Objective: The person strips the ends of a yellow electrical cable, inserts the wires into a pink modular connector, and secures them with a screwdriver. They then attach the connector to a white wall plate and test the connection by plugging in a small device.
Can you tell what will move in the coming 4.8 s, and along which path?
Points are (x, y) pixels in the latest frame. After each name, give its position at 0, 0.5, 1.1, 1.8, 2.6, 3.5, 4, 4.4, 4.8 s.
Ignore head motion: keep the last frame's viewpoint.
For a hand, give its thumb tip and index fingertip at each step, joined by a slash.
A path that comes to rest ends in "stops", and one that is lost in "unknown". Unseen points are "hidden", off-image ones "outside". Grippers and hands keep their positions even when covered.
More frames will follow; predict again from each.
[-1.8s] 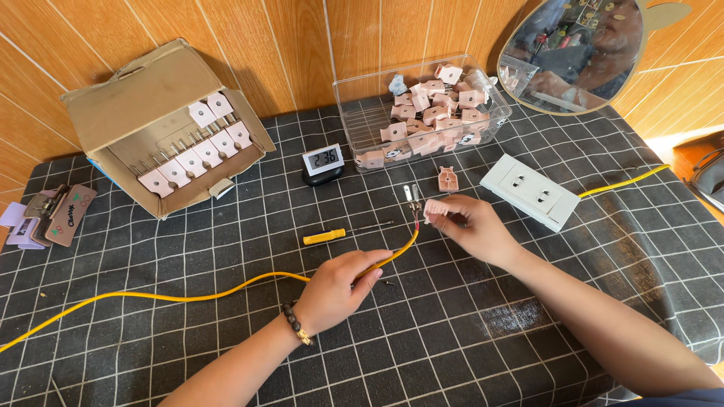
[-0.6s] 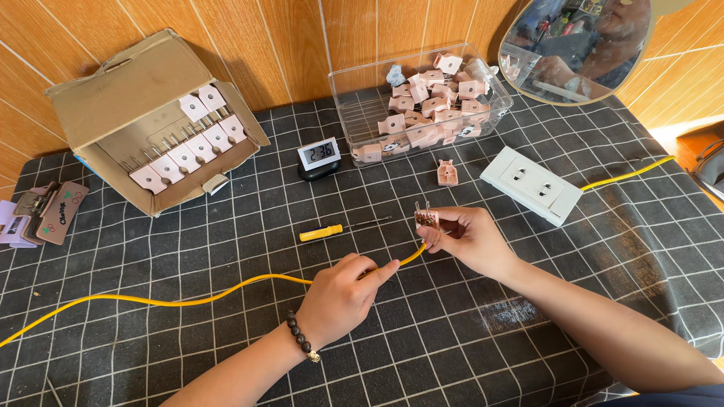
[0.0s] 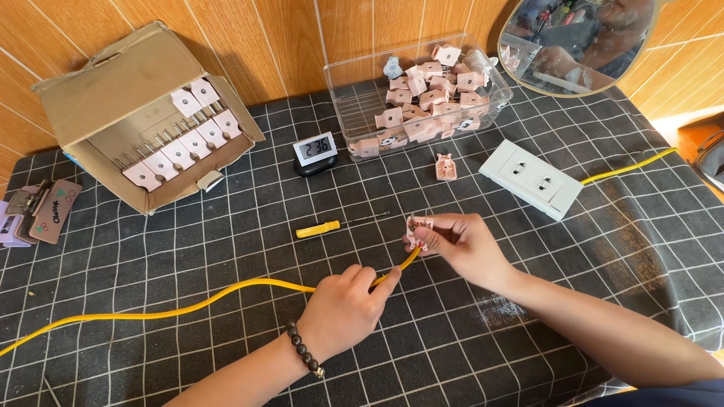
yellow cable with metal prongs: (215, 297) (216, 309) (205, 311) (213, 307) (215, 304) (210, 313) (196, 345) (208, 317) (210, 306)
pink plug base half: (417, 232) (412, 241) (410, 233) (410, 235) (417, 243) (414, 232) (404, 277) (411, 231) (405, 238)
pink plug cover half: (446, 168) (446, 168) (448, 169) (367, 238) (409, 246) (414, 238) (407, 286) (409, 235) (400, 242)
tiny dark screw: (383, 275) (383, 275) (383, 275) (383, 275) hidden hidden (390, 273) (389, 242) (401, 248)
left hand: (373, 292)/(397, 273) (399, 227)/(404, 209) (449, 177)/(458, 161) (357, 255)/(359, 246) (409, 265)/(412, 244) (374, 236)/(381, 223) (380, 277)/(385, 275) (380, 244)/(389, 239) (393, 258)/(400, 256)
right hand: (417, 233)/(403, 229) (408, 239)/(399, 238) (407, 229)/(400, 238) (407, 233)/(398, 238) (405, 243)/(400, 243) (404, 243)/(394, 235) (401, 304)/(390, 296) (402, 247)/(391, 233) (396, 260)/(385, 230)

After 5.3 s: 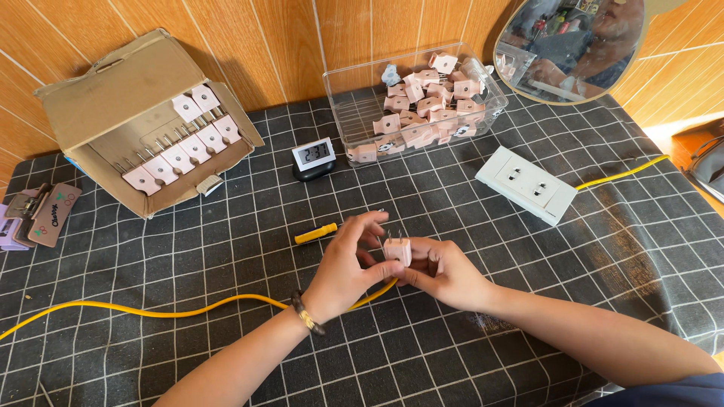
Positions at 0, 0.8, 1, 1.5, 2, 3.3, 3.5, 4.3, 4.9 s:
yellow cable with metal prongs: (208, 309) (203, 315) (192, 320) (165, 318) (206, 310) (208, 308) (208, 308) (203, 311) (203, 313)
pink plug base half: (403, 249) (402, 249) (409, 235) (410, 226) (409, 228) (409, 228) (409, 230) (408, 232) (407, 236)
pink plug cover half: (396, 253) (397, 254) (406, 240) (408, 230) (406, 232) (405, 232) (404, 233) (400, 236) (399, 239)
yellow and blue screwdriver: (329, 228) (329, 228) (329, 230) (294, 227) (352, 250) (352, 248) (349, 243) (352, 251) (365, 258)
tiny dark screw: (398, 255) (398, 259) (406, 244) (408, 234) (406, 236) (405, 236) (404, 237) (400, 240) (399, 244)
left hand: (404, 266)/(386, 216) (377, 242)/(385, 232) (319, 243)/(329, 212) (310, 231)/(318, 227) (372, 260)/(361, 251) (370, 257)/(361, 253) (367, 252)/(357, 251) (381, 273)/(382, 260) (369, 276)/(377, 279)
right hand: (392, 268)/(379, 246) (397, 271)/(381, 253) (404, 254)/(389, 235) (405, 241)/(393, 226) (404, 247)/(390, 229) (405, 245)/(389, 232) (405, 245)/(389, 233) (401, 252)/(389, 237) (401, 255)/(389, 244)

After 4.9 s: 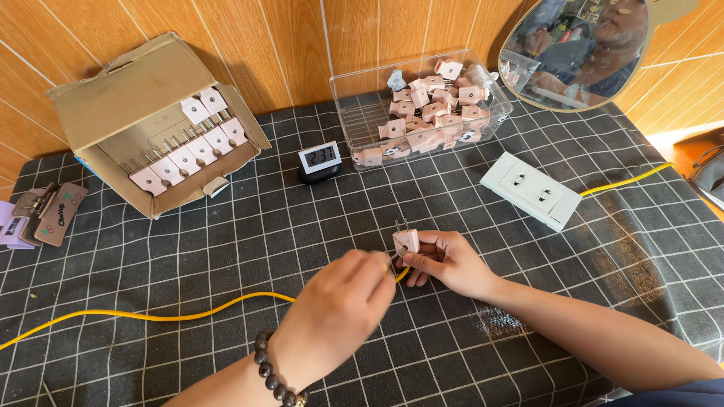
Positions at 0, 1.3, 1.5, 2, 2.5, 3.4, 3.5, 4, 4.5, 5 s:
yellow cable with metal prongs: (208, 313) (206, 313) (206, 312) (205, 311) (205, 313) (213, 305) (215, 305) (215, 325) (205, 321) (206, 292)
pink plug base half: (412, 240) (411, 241) (410, 241) (410, 240) (411, 240) (435, 217) (448, 211) (441, 220) (434, 235) (429, 258)
pink plug cover half: (404, 243) (402, 243) (403, 245) (403, 243) (404, 243) (427, 218) (440, 211) (434, 221) (426, 236) (425, 258)
yellow and blue screwdriver: (387, 261) (367, 259) (400, 270) (381, 258) (384, 260) (357, 248) (374, 246) (380, 240) (325, 223) (325, 223)
tiny dark screw: (404, 248) (403, 249) (403, 249) (403, 248) (404, 248) hidden hidden hidden (426, 237) hidden
left hand: (375, 279)/(383, 282) (381, 266)/(361, 245) (402, 287)/(410, 283) (395, 274)/(385, 242) (387, 271)/(382, 247) (370, 240)/(374, 231) (370, 239)/(384, 251) (367, 244)/(371, 239) (379, 251)/(384, 239) (420, 296)/(411, 248)
right hand: (406, 259)/(394, 248) (405, 260)/(393, 242) (405, 260)/(393, 245) (404, 259)/(392, 250) (404, 259)/(394, 249) (421, 238)/(418, 218) (434, 232)/(440, 202) (432, 234)/(429, 229) (438, 234)/(413, 234) (433, 262)/(417, 263)

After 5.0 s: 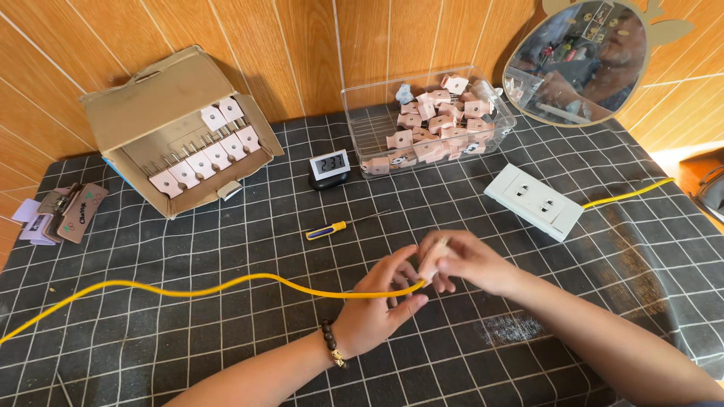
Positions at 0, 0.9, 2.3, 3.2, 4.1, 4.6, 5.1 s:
yellow cable with metal prongs: (219, 288) (196, 286) (196, 294) stops
pink plug base half: (433, 261) (402, 253) (400, 262) stops
pink plug cover half: (429, 261) (394, 252) (394, 262) stops
white socket plate with yellow cord: (534, 201) (490, 202) (411, 266) stops
left hand: (424, 298)/(416, 252) (400, 265)/(395, 240) (394, 299)/(397, 239) (397, 299)/(394, 245) (397, 299)/(388, 228) (396, 299)/(397, 256) (396, 300)/(386, 227)
right hand: (437, 265)/(421, 267) (477, 231)/(500, 196) (426, 297)/(399, 235) (426, 298)/(406, 223) (425, 299)/(406, 220) (424, 299)/(403, 239) (424, 300)/(408, 218)

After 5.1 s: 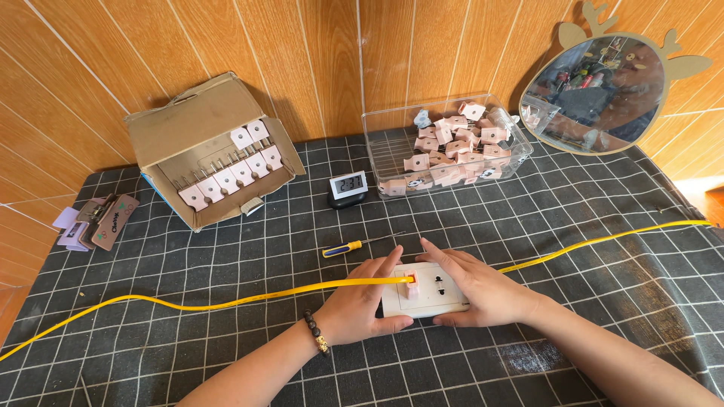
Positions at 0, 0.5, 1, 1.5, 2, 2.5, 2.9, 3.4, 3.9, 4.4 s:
left hand: (409, 324)/(401, 250) (409, 323)/(409, 290) (409, 322)/(411, 284) (408, 324)/(398, 248) (409, 323)/(410, 281) (409, 322)/(410, 287) (409, 322)/(410, 279) (409, 322)/(408, 297) (409, 324)/(403, 251) (409, 324)/(401, 250)
right hand: (437, 325)/(424, 242) (437, 325)/(417, 261) (437, 325)/(416, 263) (438, 326)/(423, 242) (436, 325)/(415, 261) (436, 326)/(416, 263) (436, 325)/(414, 263) (437, 325)/(416, 261) (438, 324)/(418, 250) (438, 326)/(416, 257)

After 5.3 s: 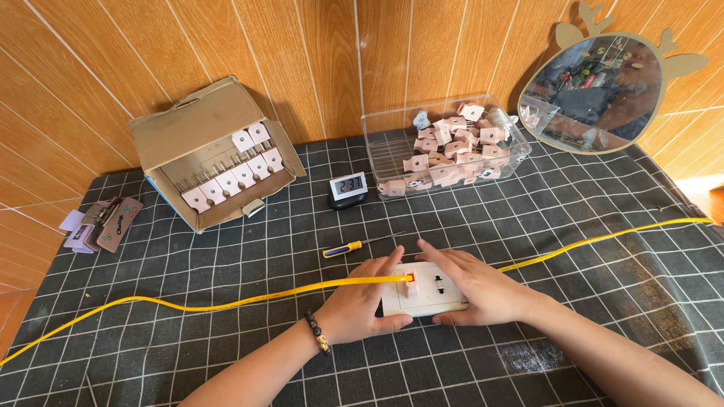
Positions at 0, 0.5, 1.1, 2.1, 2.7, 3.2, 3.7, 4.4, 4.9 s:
left hand: (408, 322)/(401, 250) (409, 322)/(409, 283) (408, 320)/(408, 289) (409, 321)/(404, 253) (409, 322)/(413, 280) (409, 322)/(410, 292) (409, 322)/(409, 262) (408, 321)/(407, 292) (409, 321)/(409, 293)
right hand: (436, 324)/(420, 243) (436, 323)/(416, 262) (437, 324)/(416, 263) (437, 324)/(419, 247) (437, 324)/(415, 254) (437, 324)/(414, 262) (437, 325)/(417, 250) (437, 323)/(414, 264) (437, 323)/(414, 263)

